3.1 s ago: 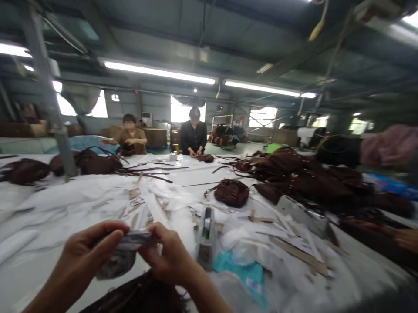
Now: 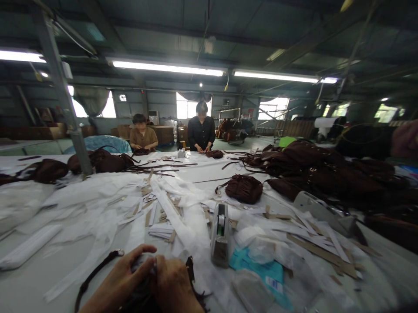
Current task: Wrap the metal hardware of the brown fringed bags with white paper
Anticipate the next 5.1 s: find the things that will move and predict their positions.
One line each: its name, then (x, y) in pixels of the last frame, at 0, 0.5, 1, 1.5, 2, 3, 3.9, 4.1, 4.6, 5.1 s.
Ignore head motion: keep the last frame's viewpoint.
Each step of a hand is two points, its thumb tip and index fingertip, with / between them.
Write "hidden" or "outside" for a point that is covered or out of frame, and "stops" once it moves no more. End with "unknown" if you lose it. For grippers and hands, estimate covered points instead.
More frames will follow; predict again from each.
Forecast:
coiled strap wrapped in white paper: (145, 271) (140, 283) (129, 262) (127, 278) (139, 274) (140, 274) (131, 291) (136, 296) (138, 272) (136, 276)
brown fringed bag: (153, 297) (153, 297) (153, 299) (153, 301) outside stops
left hand: (154, 257)/(156, 251) (151, 253)/(152, 251) (125, 245)/(130, 234) (128, 253)/(129, 243) (138, 252)/(144, 247) (134, 247)/(149, 241) (139, 285)/(138, 290) (143, 280)/(139, 290) (130, 253)/(131, 272) (137, 268)/(130, 280)

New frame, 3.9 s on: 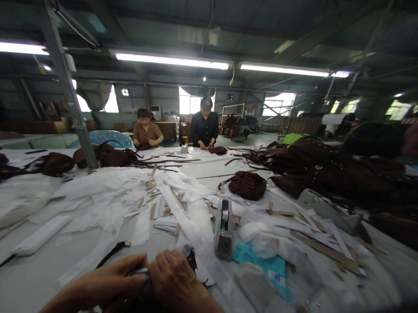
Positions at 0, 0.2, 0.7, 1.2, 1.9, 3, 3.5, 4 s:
coiled strap wrapped in white paper: (141, 280) (146, 285) (147, 263) (145, 266) (153, 292) (149, 287) stops
left hand: (149, 275)/(148, 279) (152, 270)/(148, 280) (140, 244)/(140, 262) (146, 259)/(140, 270) (150, 312)/(155, 297) (149, 306)/(153, 296) unknown
right hand: (150, 278)/(155, 274) (153, 277)/(155, 275) (175, 257)/(174, 253) (161, 275)/(156, 269) (164, 284)/(164, 280) (180, 232)/(178, 231) (189, 225)/(189, 222) (210, 260)/(209, 258)

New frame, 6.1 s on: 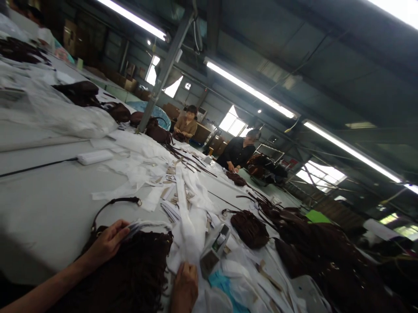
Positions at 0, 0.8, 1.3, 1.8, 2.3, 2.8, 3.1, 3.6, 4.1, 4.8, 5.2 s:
coiled strap wrapped in white paper: hidden (133, 229) (142, 232) (143, 243) (139, 244) (143, 246) (144, 245) (142, 245) (139, 246) (138, 257) (138, 262)
white and tan paper strip: hidden (145, 242) (144, 242) (143, 232) (142, 235) (138, 242) (139, 242) (141, 236) (143, 242) (141, 254) (139, 259)
right hand: (187, 266)/(181, 265) (155, 251)/(151, 246) (146, 243)/(144, 242) (134, 250)/(136, 241) (135, 250)/(130, 257) (135, 256)/(131, 258) (137, 256)/(133, 261) (128, 271)/(132, 263) (145, 254)/(138, 254) (145, 253)/(139, 256) (146, 257)/(142, 262)

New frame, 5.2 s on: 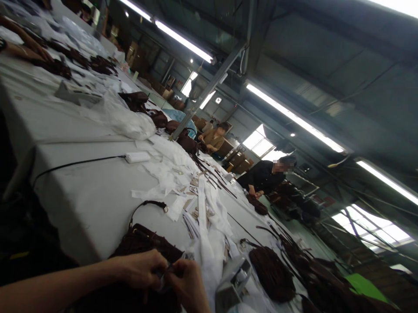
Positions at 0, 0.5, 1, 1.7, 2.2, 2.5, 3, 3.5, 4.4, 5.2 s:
coiled strap wrapped in white paper: (163, 278) (162, 277) (161, 268) (164, 270) (165, 267) (170, 269) stops
white and tan paper strip: (165, 276) (162, 275) (161, 264) (166, 262) (164, 263) (163, 266) (163, 268) stops
left hand: (155, 286)/(163, 290) (155, 281)/(160, 287) (168, 272)/(166, 272) (170, 256)/(165, 265) (165, 260)/(163, 265) (167, 261)/(164, 267) (167, 264)/(165, 269) (167, 265)/(164, 269) (168, 270)/(166, 272) (167, 269)/(165, 274)
right hand: (171, 275)/(167, 279) (171, 274)/(167, 280) (174, 271)/(163, 266) (166, 284)/(172, 257) (163, 289)/(161, 266) (242, 292)/(248, 290) (237, 279)/(232, 289) (231, 300)/(224, 309) (172, 292)/(165, 300) (164, 276)/(158, 299)

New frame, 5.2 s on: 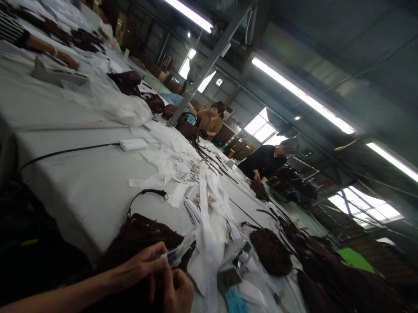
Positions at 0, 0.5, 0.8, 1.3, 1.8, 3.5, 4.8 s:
coiled strap wrapped in white paper: (172, 258) (170, 256) (171, 255) (166, 249) (168, 254) (172, 262) (186, 269)
brown fringed bag: (140, 265) (140, 265) (140, 265) (140, 265) (140, 265) (140, 265) (149, 254)
white and tan paper strip: (165, 258) (163, 258) (163, 258) (161, 251) (163, 256) (170, 256) (190, 264)
left hand: (169, 257)/(166, 261) (167, 251)/(164, 257) (168, 250)/(164, 259) (164, 240)/(161, 250) (165, 251)/(165, 257) (168, 251)/(169, 259) (168, 195)/(167, 192)
right hand: (166, 263)/(161, 283) (165, 262)/(157, 277) (168, 260)/(160, 276) (167, 256)/(163, 267) (169, 265)/(181, 254) (179, 280)/(195, 265) (197, 271)/(194, 267)

